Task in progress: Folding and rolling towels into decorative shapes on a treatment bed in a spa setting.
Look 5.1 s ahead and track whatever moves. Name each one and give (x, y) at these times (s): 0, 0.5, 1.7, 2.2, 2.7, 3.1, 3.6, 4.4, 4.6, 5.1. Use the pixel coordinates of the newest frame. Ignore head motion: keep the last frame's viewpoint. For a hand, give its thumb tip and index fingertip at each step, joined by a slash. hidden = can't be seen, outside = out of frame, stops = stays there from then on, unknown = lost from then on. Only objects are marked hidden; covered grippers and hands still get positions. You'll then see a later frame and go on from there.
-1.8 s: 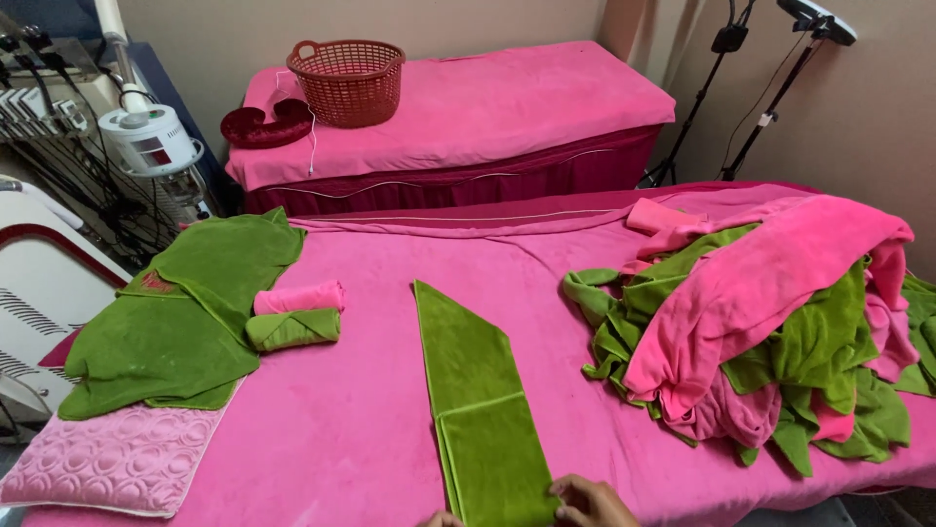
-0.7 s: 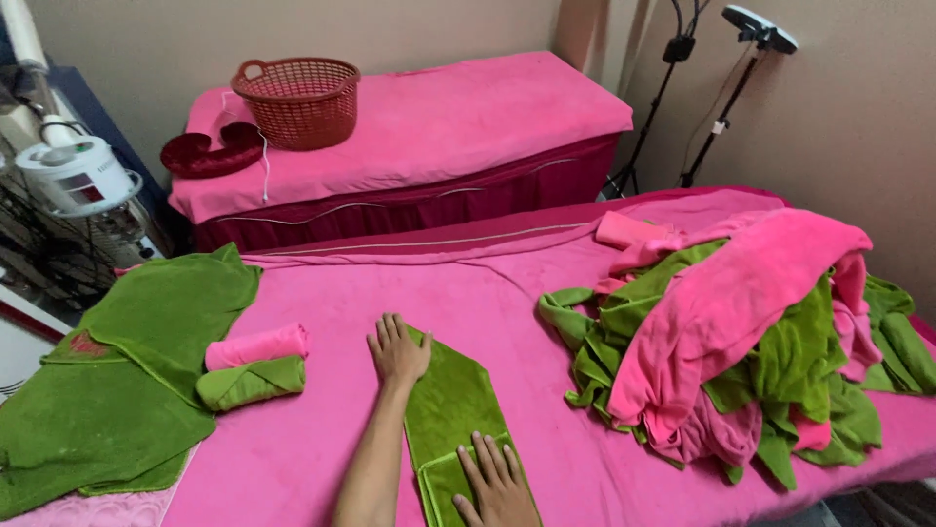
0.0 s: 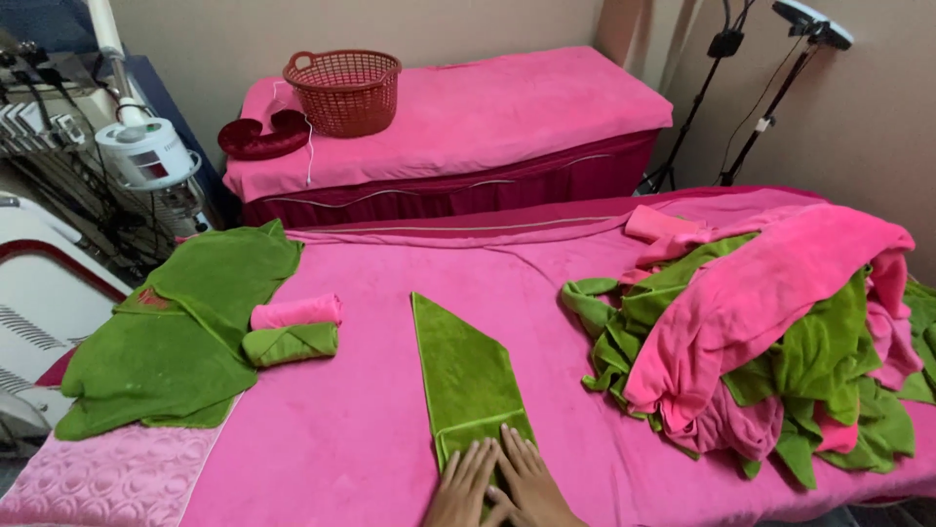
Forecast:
green velour towel: (474, 417) (479, 430) (480, 423) (479, 425) (478, 421) (477, 412) (476, 410) (474, 403) stops
left hand: (512, 503)/(497, 445) outside outside/(464, 521) (469, 523)/(464, 523) outside/(466, 513) (460, 495)/(457, 483) (460, 490)/(457, 487) (454, 473)/(453, 461) (449, 458)/(449, 447) (460, 473)/(461, 446)
right hand: (486, 488)/(492, 439) outside/(537, 516) (548, 502)/(544, 492) (546, 494)/(548, 489) (544, 506)/(535, 490) (540, 472)/(535, 467) (534, 463)/(536, 457) (533, 453)/(528, 441) (526, 432)/(524, 425) (517, 444)/(515, 425)

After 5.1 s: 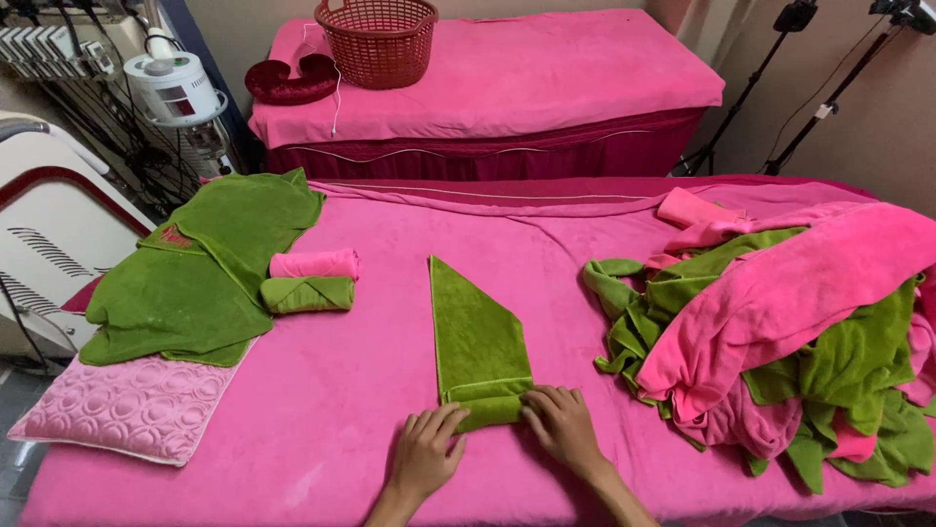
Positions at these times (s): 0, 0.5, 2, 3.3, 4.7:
green velour towel: (481, 363) (480, 355) (478, 339) (474, 363) (468, 352)
left hand: (463, 433)/(467, 408) (457, 401)/(454, 382) (463, 383)/(460, 356) (436, 328)/(431, 327) (442, 298)/(438, 304)
right hand: (521, 412)/(522, 393) (527, 389)/(523, 370) (521, 367)/(519, 342) (474, 404)/(472, 362) (472, 356)/(473, 343)

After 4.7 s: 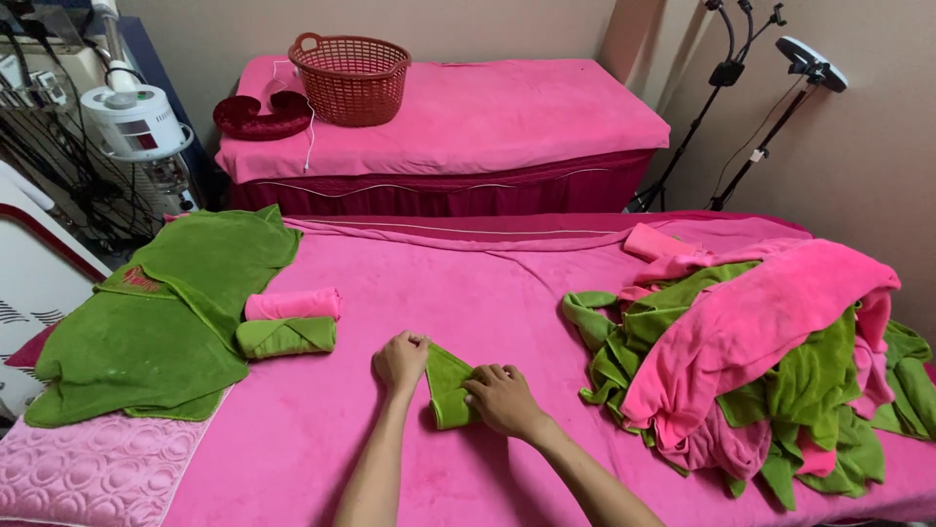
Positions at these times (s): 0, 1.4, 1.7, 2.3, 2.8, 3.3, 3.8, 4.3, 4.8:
green velour towel: (456, 392) (463, 353) (450, 346) (484, 391) (493, 406) (503, 431) (501, 421) (496, 430) (507, 443)
left hand: (427, 337)/(423, 343) (444, 369)/(436, 338) (445, 360)/(439, 333) (464, 388)/(439, 352) (467, 405)/(449, 370) (486, 419)/(473, 406) (488, 417)/(482, 424) (465, 444)/(461, 447) (494, 449)/(484, 431)
right hand: (462, 397)/(462, 383) (444, 309)/(443, 310) (459, 334)/(460, 314) (503, 397)/(491, 387) (534, 426)/(514, 409) (486, 447)/(488, 396) (506, 450)/(509, 393) (510, 459)/(506, 415) (501, 477)/(485, 440)

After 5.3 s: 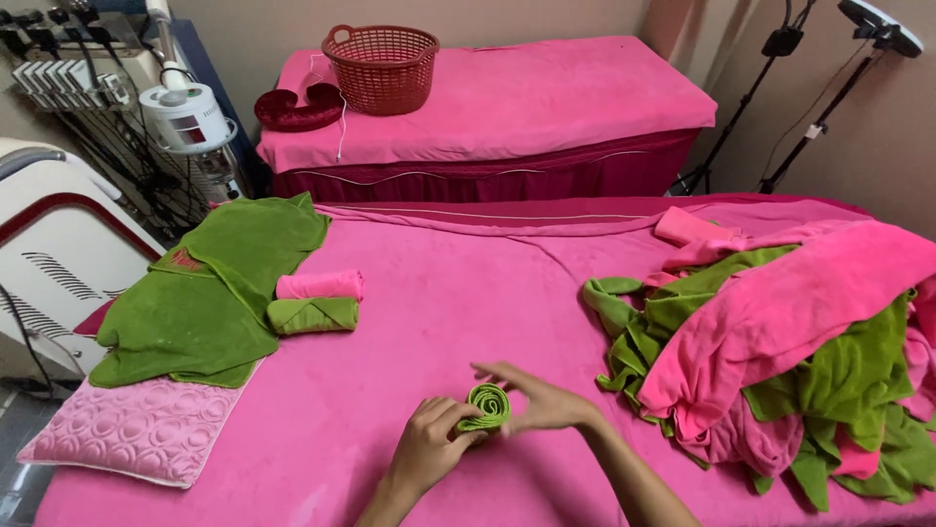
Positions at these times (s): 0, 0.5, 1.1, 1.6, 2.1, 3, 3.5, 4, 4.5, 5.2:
left hand: (482, 430)/(478, 416) (469, 421)/(477, 411) (469, 412)/(470, 424) (464, 427)/(467, 421) (475, 418)/(470, 429) (479, 411)/(455, 414) (483, 412)/(470, 406) (482, 420)/(475, 412) (482, 431)/(472, 409) (476, 438)/(474, 407)
right hand: (494, 431)/(471, 368) (491, 411)/(486, 400) (490, 401)/(494, 403) (498, 410)/(493, 403) (493, 400)/(491, 400) (497, 405)/(499, 405) (489, 407)/(497, 404) (496, 400)/(497, 398) (496, 400)/(496, 400) (491, 394)/(494, 396)

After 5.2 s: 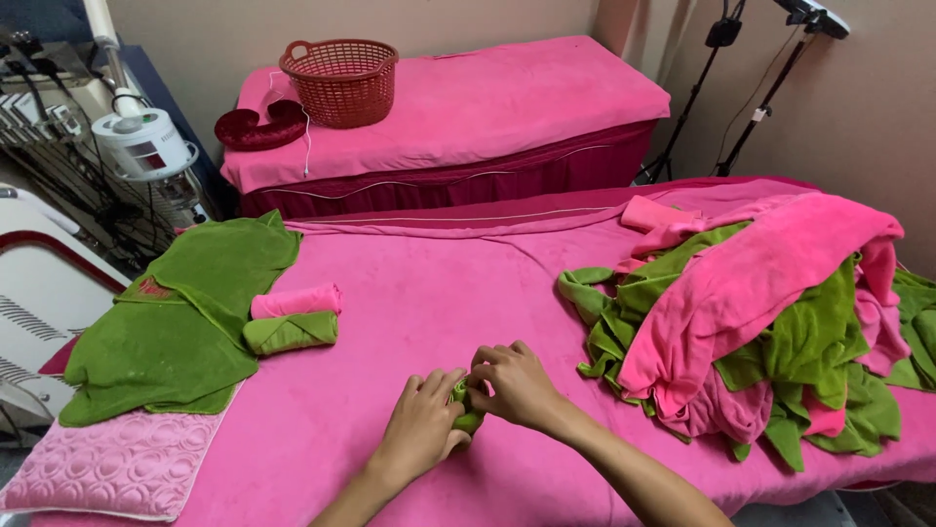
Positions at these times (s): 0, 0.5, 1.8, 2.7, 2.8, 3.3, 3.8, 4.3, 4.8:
green velour towel: (465, 410) (462, 406) (421, 396) (292, 360) (291, 360) (284, 363) stops
left hand: (464, 437)/(459, 406) (452, 425)/(445, 415) (401, 402)/(370, 374) (286, 389)/(283, 336) (278, 387)/(280, 338) (290, 383)/(295, 332) (367, 408)/(379, 384) (360, 421)/(380, 390) (363, 420)/(384, 396)
right hand: (474, 391)/(477, 393) (462, 432)/(465, 402) (447, 423)/(444, 383) (434, 439)/(430, 425) (434, 439)/(430, 425) (438, 439)/(429, 429) (654, 302)/(671, 299) (658, 289)/(680, 322) (643, 296)/(655, 315)

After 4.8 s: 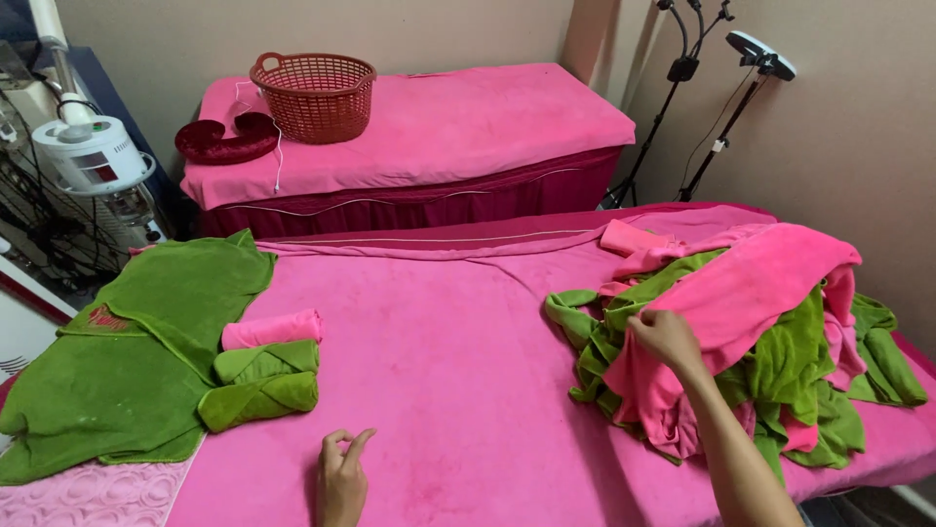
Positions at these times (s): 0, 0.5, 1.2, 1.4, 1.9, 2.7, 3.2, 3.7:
bright pink towel: (724, 305) (567, 326) (483, 404) (475, 413) (490, 421) (485, 394) (474, 232) (452, 68)
left hand: (348, 457)/(371, 429) (373, 450)/(369, 421) (519, 473)/(445, 428) (475, 456)/(438, 419) (461, 445)/(433, 429) (301, 387)/(324, 359) (200, 98)/(215, 74) outside
right hand: (633, 320)/(645, 338) (508, 356)/(530, 369) (483, 367)/(482, 383) (478, 399)/(481, 416) (440, 502)/(447, 408) (607, 301)/(582, 292) (661, 68)/(659, 65) outside

